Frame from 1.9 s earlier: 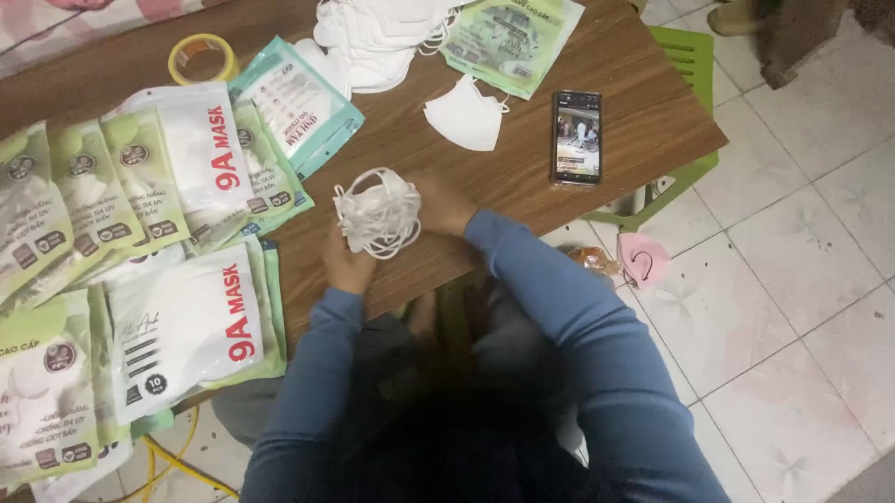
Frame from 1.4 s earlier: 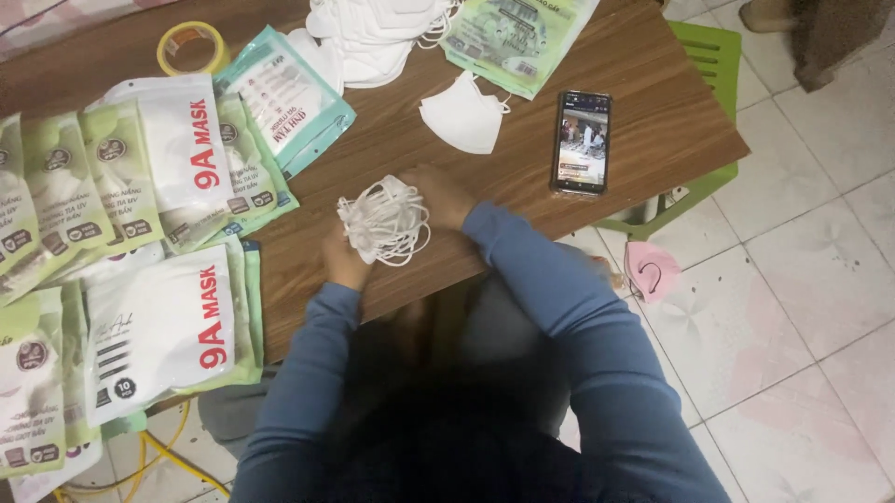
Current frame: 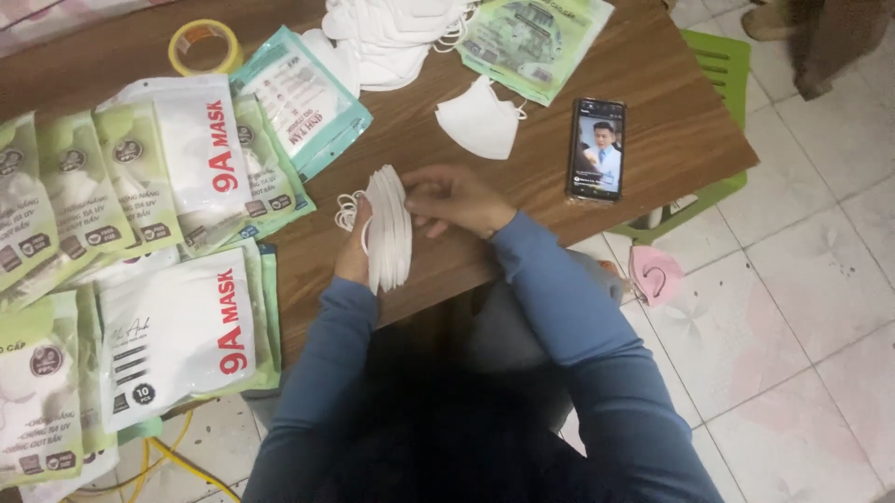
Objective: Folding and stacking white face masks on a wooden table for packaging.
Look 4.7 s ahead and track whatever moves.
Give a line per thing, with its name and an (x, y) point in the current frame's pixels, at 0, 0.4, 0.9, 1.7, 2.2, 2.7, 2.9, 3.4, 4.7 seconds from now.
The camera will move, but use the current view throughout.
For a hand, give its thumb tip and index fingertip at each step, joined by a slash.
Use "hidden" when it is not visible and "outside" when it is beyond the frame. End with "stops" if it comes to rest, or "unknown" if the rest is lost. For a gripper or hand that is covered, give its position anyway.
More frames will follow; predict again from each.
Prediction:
left hand: (367, 192)/(385, 203) (374, 181)/(394, 188) (368, 188)/(401, 183) (358, 176)/(389, 179) (357, 183)/(389, 186) (359, 188)/(386, 188) (364, 186)/(389, 186) stops
right hand: (408, 208)/(401, 184) (402, 195)/(401, 178) (418, 197)/(404, 159) (404, 189)/(397, 189) (411, 190)/(394, 180) (403, 196)/(393, 177) (412, 195)/(398, 144) (406, 194)/(398, 193) (409, 201)/(395, 169)

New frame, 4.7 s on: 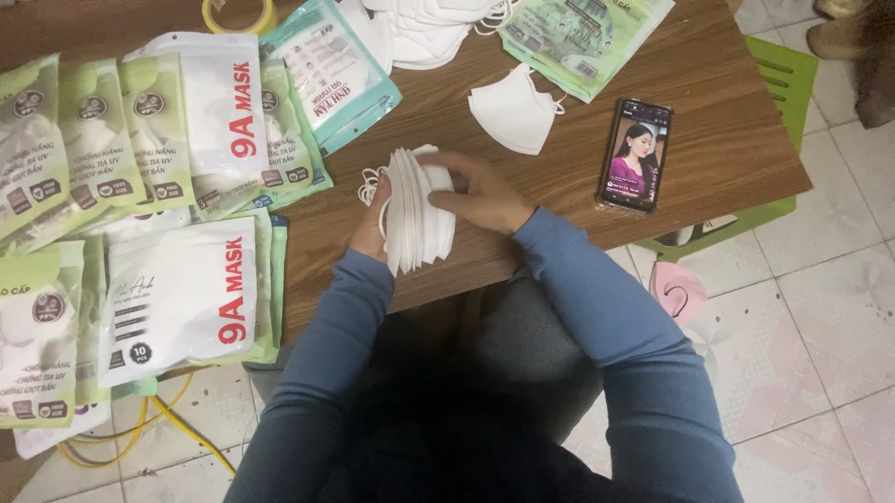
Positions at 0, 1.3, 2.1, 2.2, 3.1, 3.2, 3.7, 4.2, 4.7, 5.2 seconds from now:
thick stack of white masks: (417, 208) (417, 207) (420, 209) (419, 209) (422, 208) (421, 208) (421, 208) (431, 205) (457, 121) (351, 169)
white folded mask: hidden hidden hidden hidden hidden hidden hidden hidden (457, 205) (459, 177)
left hand: (391, 172)/(415, 169) (389, 173)/(415, 168) (394, 175)/(421, 165) (394, 175)/(421, 164) (396, 173)/(425, 167) (396, 172)/(426, 167) (395, 171)/(424, 164) (403, 179)/(411, 169) (419, 204)/(373, 174) (378, 194)/(348, 177)
right hand: (429, 192)/(418, 156) (435, 187)/(414, 166) (417, 198)/(409, 170) (417, 202)/(408, 169) (423, 189)/(412, 171) (426, 189)/(413, 166) (419, 205)/(410, 166) (411, 203)/(446, 117) (473, 125)/(503, 87) (444, 215)/(437, 185)

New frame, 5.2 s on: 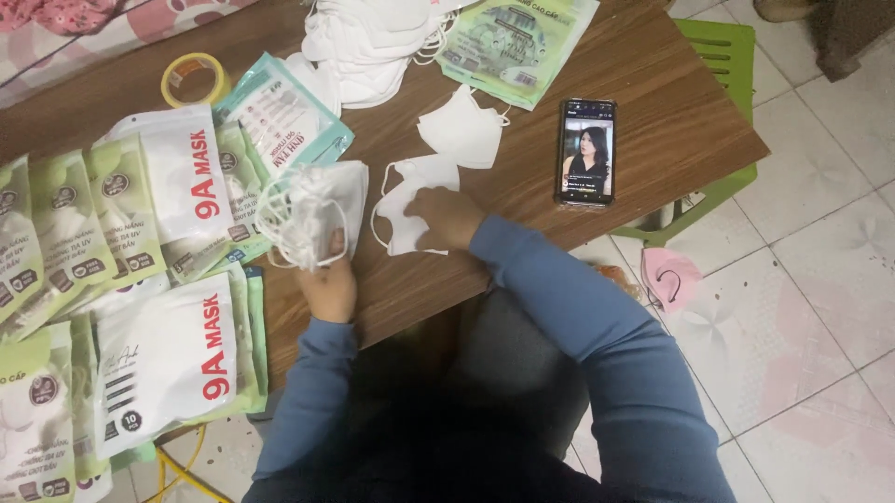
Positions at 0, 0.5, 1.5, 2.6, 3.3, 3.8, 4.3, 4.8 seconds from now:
thick stack of white masks: (315, 212) (332, 219) (331, 222) (342, 232) (405, 181) (387, 251) (408, 240) (394, 242)
light green mask pouch: (516, 45) (516, 45) (520, 39) (414, 276) (407, 268) (360, 262) (349, 259) (340, 253)
white folded mask: (417, 203) (425, 194) (439, 165) stops
left hand: (344, 232)/(314, 220) (353, 237)/(339, 228) (349, 239)/(338, 229) (355, 252)/(322, 221) (468, 282)/(451, 252) (414, 245)/(402, 235) (361, 242)/(367, 241) (361, 241)/(352, 227)
right hand: (415, 240)/(405, 212) (428, 206)/(423, 195) (542, 100)/(534, 101) (385, 207)/(351, 187) (415, 177)/(418, 137) (377, 244)/(366, 214) (403, 231)/(397, 205) (369, 227)/(381, 202)

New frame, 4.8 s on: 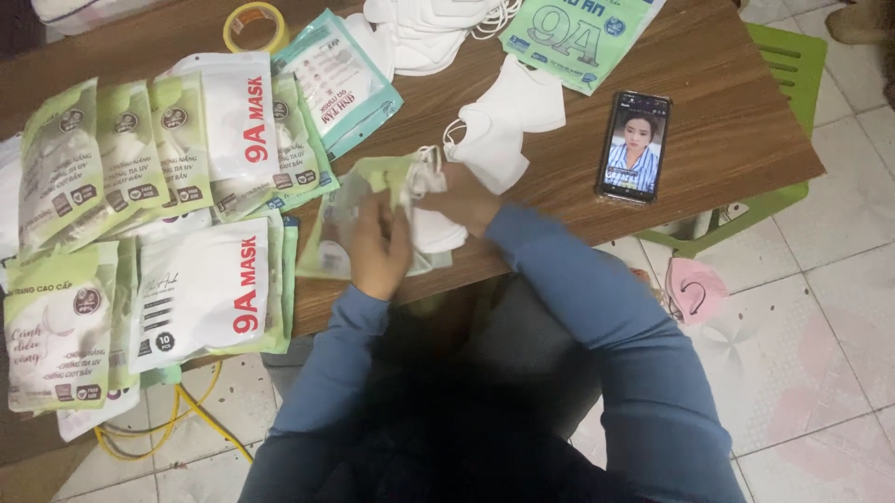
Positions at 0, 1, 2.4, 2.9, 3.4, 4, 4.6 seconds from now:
thick stack of white masks: (427, 218) (353, 218) hidden hidden hidden hidden hidden
light green mask pouch: (375, 219) (364, 214) (187, 268) (167, 269) stops
white folded mask: (488, 149) (488, 149) (488, 149) (466, 157) (480, 137) (530, 130) (530, 130)
teal mask pouch: (334, 81) (334, 81) (334, 81) (334, 81) (334, 81) (334, 81) (309, 54)
left hand: (396, 211)/(389, 196) (437, 234)/(420, 199) (182, 308)/(172, 283) (306, 280)/(281, 240) (417, 212)/(418, 202) (401, 204)/(404, 202) (401, 207)/(404, 205)
right hand: (405, 199)/(418, 177) (419, 210)/(412, 193) (417, 199)/(394, 172) (455, 158)/(445, 131) (468, 162)/(464, 126) (421, 102)/(404, 81) (340, 68)/(387, 48)

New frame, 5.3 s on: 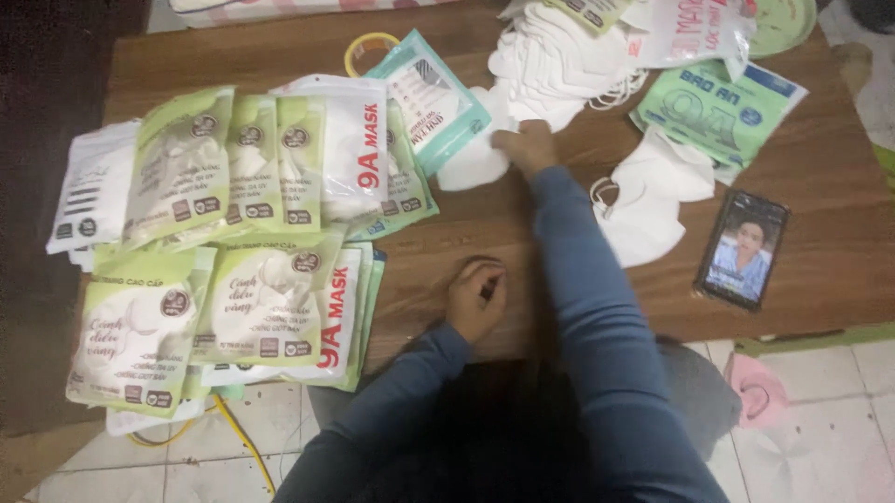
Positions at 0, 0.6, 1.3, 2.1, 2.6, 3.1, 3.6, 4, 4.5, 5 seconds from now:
small pile of white masks: (478, 145) (546, 277) (584, 308) (612, 327) (679, 358) stops
thin stack of white masks: hidden hidden hidden hidden (506, 284) (502, 295) (487, 295) (501, 294) (467, 278) (494, 293)
white folded mask: hidden hidden hidden hidden hidden hidden hidden hidden (525, 300) (506, 305)
left hand: (502, 277)/(505, 272) (548, 318)/(533, 253) (508, 289)/(500, 263) (476, 270)/(478, 257) (465, 264)/(475, 260) (461, 265)/(472, 264) (437, 257)/(450, 247) (454, 264)/(467, 258) (443, 268)/(447, 265) (466, 272)/(472, 268)
right hand: (493, 136)/(512, 127) (539, 255)/(542, 251) (546, 255)/(547, 219) (549, 243)/(545, 237) (547, 253)/(540, 244) (535, 274)/(519, 258) (541, 298)/(515, 268) (532, 264)/(514, 253) (540, 261)/(534, 250) (516, 272)/(510, 268)

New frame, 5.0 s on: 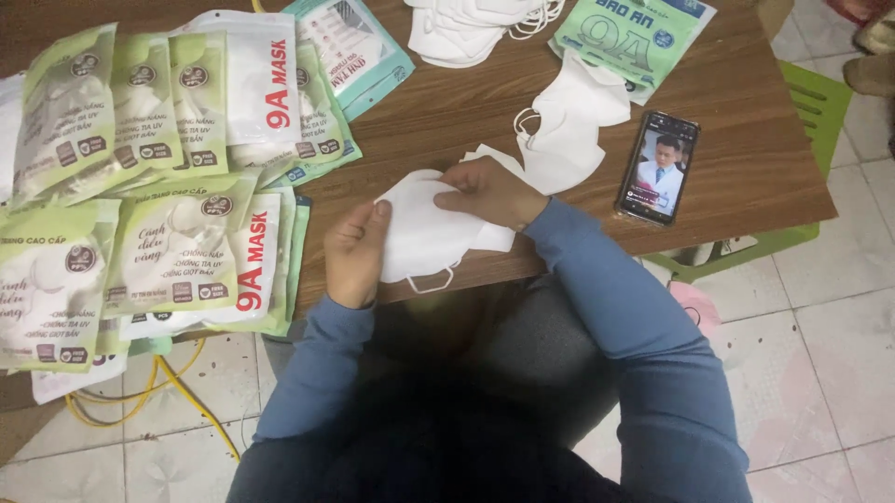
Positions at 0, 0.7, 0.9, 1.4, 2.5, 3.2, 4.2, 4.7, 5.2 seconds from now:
white folded mask: (590, 92) (618, 83) (617, 92) stops
white folded mask: (562, 151) (602, 100) (605, 112) stops
small pile of white masks: (488, 205) (488, 205) (488, 205) (495, 168) (507, 151) (489, 167) (503, 160) (511, 156) (493, 167)
thin stack of white masks: (414, 221) (379, 218) (375, 211) (375, 216) (432, 234) (412, 234) (372, 212) (425, 227) (409, 226)
white folded mask: hidden hidden hidden hidden hidden (492, 165) (479, 212) (433, 235) (409, 232)
green BAO AN 9A pouch: (631, 38) (648, 23) stops
left hand: (382, 201)/(391, 199) (327, 201)/(333, 204) (324, 195)/(330, 198) (328, 197)/(332, 196) (402, 214)/(402, 212) (373, 213)/(377, 212) (339, 201)/(341, 199) (391, 210)/(392, 207) (366, 209)/(368, 206)
right hand: (432, 198)/(429, 196) (581, 135)/(583, 116) (517, 144)/(516, 145) (507, 147)/(502, 133) (438, 195)/(436, 185) (503, 161)/(526, 123) (483, 167)/(479, 153) (431, 199)/(425, 191) (522, 146)/(530, 127)

